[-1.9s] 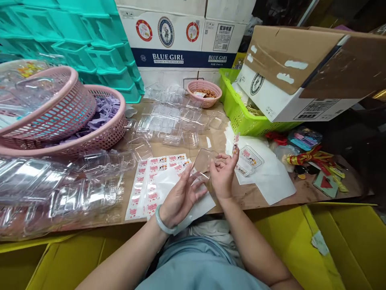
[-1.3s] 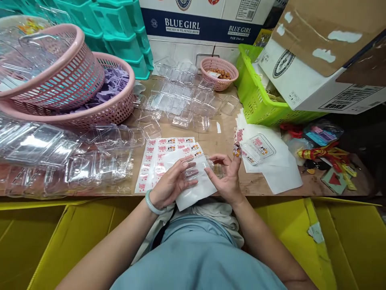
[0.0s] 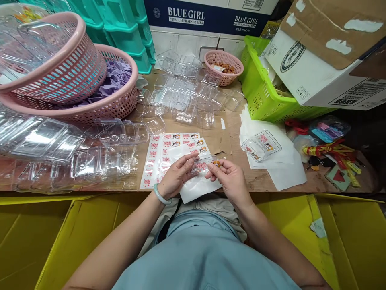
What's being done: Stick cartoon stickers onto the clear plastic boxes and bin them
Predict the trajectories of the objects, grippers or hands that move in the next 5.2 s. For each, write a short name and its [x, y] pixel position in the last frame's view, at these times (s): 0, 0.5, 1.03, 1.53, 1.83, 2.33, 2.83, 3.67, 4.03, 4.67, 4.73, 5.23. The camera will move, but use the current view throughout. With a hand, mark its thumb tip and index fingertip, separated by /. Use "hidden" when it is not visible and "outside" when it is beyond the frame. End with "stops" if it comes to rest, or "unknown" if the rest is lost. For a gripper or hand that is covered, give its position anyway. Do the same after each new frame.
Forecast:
clear plastic box: [201, 167] [200, 167] [200, 164] [204, 163] [219, 161] [262, 148] [280, 142] stops
nearly empty white sticker backing sheet: [195, 181] [195, 181] [195, 181] [195, 181] [195, 181] [195, 181] [191, 179] [201, 186] [201, 187] [202, 177] [202, 181] [204, 180]
cartoon sticker: [209, 164] [207, 164] [205, 166] [215, 166] [236, 167] hidden hidden hidden hidden hidden hidden hidden
left hand: [194, 160]/[199, 154] [193, 159]/[199, 153] [203, 167]/[200, 155] [208, 167]/[204, 154] [225, 163]/[224, 143] [192, 172]/[195, 162] [182, 156]/[185, 149] [196, 161]/[205, 160] [198, 160]/[203, 158] [202, 162]/[204, 157] [203, 163]/[204, 159] [205, 165]/[206, 159]
right hand: [208, 164]/[209, 168] [207, 164]/[208, 167] [208, 163]/[210, 172] [213, 166]/[220, 151] [247, 165]/[246, 145] [239, 167]/[254, 146] [214, 200]/[205, 192] [212, 166]/[205, 159] [210, 169]/[205, 162] [209, 163]/[206, 160] [210, 162]/[207, 160] [214, 158]/[211, 158]

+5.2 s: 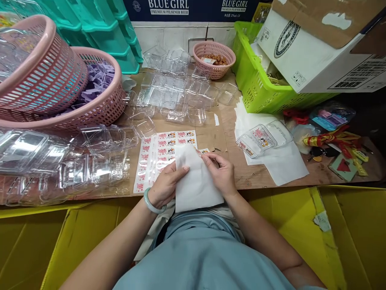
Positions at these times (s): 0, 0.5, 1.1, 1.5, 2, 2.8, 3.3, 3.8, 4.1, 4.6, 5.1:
clear plastic box: hidden hidden hidden [231, 155] [201, 159] [195, 162] [193, 161] [192, 160] [193, 160] [200, 160] [285, 126]
cartoon sticker: hidden [158, 165] [203, 143] [241, 130] [218, 136] [206, 162] [202, 161] [201, 161] [197, 162] [203, 163] [285, 124]
left hand: [193, 167]/[196, 159] [172, 173]/[165, 156] [203, 143]/[203, 135] [210, 128]/[212, 130] [190, 151]/[196, 145] [186, 157]/[192, 151] [185, 157]/[192, 151] [190, 161]/[192, 152] [193, 163]/[191, 152] [197, 164]/[195, 150] [214, 158]/[213, 142]
right hand: [204, 158]/[201, 158] [213, 157]/[211, 151] [220, 139]/[218, 142] [229, 137]/[237, 127] [214, 150]/[216, 128] [200, 160]/[202, 163] [198, 159]/[198, 162] [197, 159]/[198, 164] [199, 162]/[201, 167] [213, 156]/[208, 148] [282, 124]/[300, 118]

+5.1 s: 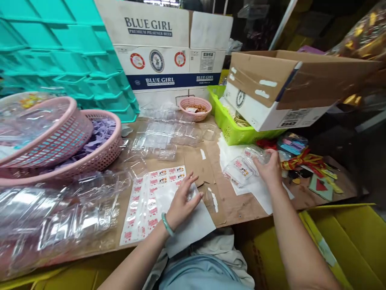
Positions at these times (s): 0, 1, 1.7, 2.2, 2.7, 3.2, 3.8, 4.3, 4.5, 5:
nearly empty white sticker backing sheet: [188, 217] [181, 215] [186, 217] [187, 222] [196, 227] [199, 217] [203, 222] [203, 219] stops
left hand: [201, 192]/[200, 177] [156, 188]/[149, 176] [176, 199]/[178, 195] [181, 202]/[187, 203] [189, 197]/[192, 202] [195, 193]/[197, 197] [197, 189]/[198, 195] [195, 185]/[199, 189] stops
right hand: [254, 154]/[266, 149] [165, 215]/[159, 203] [192, 263]/[184, 223] [184, 205]/[181, 198] [191, 202]/[189, 192] [198, 196]/[195, 189] [204, 187]/[200, 185] [202, 188]/[198, 185] [197, 193]/[195, 184] [198, 189]/[197, 184]

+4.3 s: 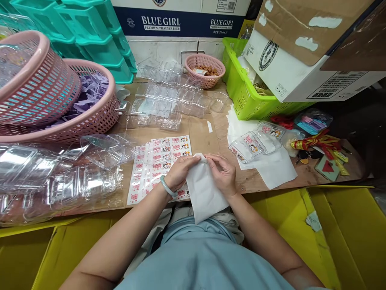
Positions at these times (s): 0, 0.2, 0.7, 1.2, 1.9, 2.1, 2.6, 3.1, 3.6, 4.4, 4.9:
nearly empty white sticker backing sheet: [206, 189] [206, 190] [206, 188] [205, 187] [207, 187] [207, 185] [208, 185] [209, 179] [209, 180] [213, 187] [209, 188]
left hand: [203, 157]/[205, 161] [202, 155]/[204, 158] [203, 157]/[204, 159] [200, 153]/[195, 156] [200, 157]/[195, 145] [200, 157]/[196, 146] [200, 157]/[196, 144] [200, 161]/[198, 148] [197, 164]/[196, 167] [202, 167]/[205, 168] [204, 163]/[209, 158]
right hand: [209, 161]/[205, 157] [203, 165]/[202, 156] [205, 162]/[204, 157] [205, 163]/[200, 157] [210, 158]/[206, 157] [204, 164]/[201, 160] [209, 158]/[208, 155] [216, 155]/[218, 147] [219, 160]/[219, 149] [208, 161]/[206, 162] [214, 160]/[212, 156]

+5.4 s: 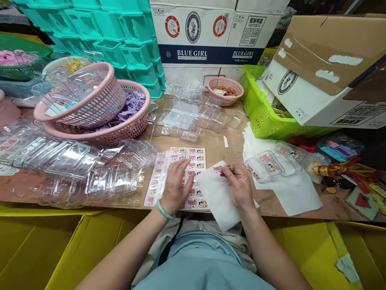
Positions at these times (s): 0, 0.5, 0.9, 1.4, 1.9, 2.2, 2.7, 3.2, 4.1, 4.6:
clear plastic box: hidden [212, 177] [205, 179] [207, 181] [208, 180] [208, 180] [207, 180] [204, 179] [283, 160] [298, 156]
nearly empty white sticker backing sheet: [221, 196] [221, 196] [221, 196] [221, 196] [221, 196] [221, 196] [221, 196] [221, 196] [221, 196] [228, 193]
cartoon sticker: [224, 168] [228, 159] [221, 164] [218, 180] [212, 182] [212, 182] [210, 181] [206, 182] [294, 163] [305, 158]
left hand: [196, 173]/[195, 161] [204, 172]/[199, 176] [198, 174]/[203, 168] [196, 177]/[197, 172] [194, 178]/[195, 173] [194, 178]/[195, 173] [194, 178]/[195, 173] [202, 182]/[196, 173] [239, 188]/[237, 171] [208, 181]/[206, 179]
right hand: [225, 167]/[223, 167] [204, 181]/[220, 159] [214, 181]/[222, 162] [215, 180]/[215, 183] [208, 181]/[209, 184] [208, 180]/[209, 185] [207, 180]/[208, 186] [205, 182]/[207, 189] [290, 167]/[313, 158] [292, 160]/[311, 152]

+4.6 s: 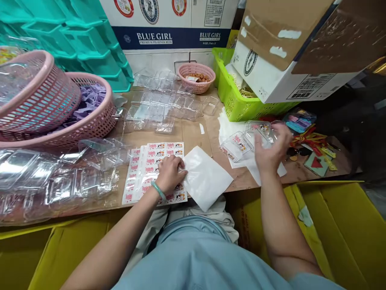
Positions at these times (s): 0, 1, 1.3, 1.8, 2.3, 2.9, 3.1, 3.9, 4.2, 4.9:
clear plastic box: [264, 134] [278, 132] stops
nearly empty white sticker backing sheet: [205, 177] [277, 163] [270, 174] [252, 153] [253, 156] stops
full cartoon sticker sheet: [165, 171] [165, 171] [165, 171] [165, 171] [166, 172] [163, 170] [162, 172] [168, 164] [167, 164] [170, 165]
cartoon sticker: hidden hidden hidden hidden hidden hidden hidden [163, 187] [183, 168] [173, 165]
clear plastic box with cartoon sticker: [237, 146] [241, 148] [235, 146] [237, 142] [224, 141] stops
left hand: [184, 170]/[183, 168] [269, 145]/[267, 133] [255, 145]/[257, 128] [256, 148]/[261, 128] [148, 174]/[149, 167] [129, 196]/[132, 194] [127, 196]/[137, 202] [160, 187]/[163, 192] [152, 192]/[151, 199] [163, 164]/[169, 167]
right hand: [254, 137]/[269, 127] [301, 167]/[312, 156] [295, 174]/[295, 164] [273, 148]/[273, 138] [168, 207]/[162, 175] [158, 197]/[155, 187] [165, 194]/[157, 192] [162, 192]/[157, 192] [190, 160]/[188, 162] [175, 159]/[174, 163]

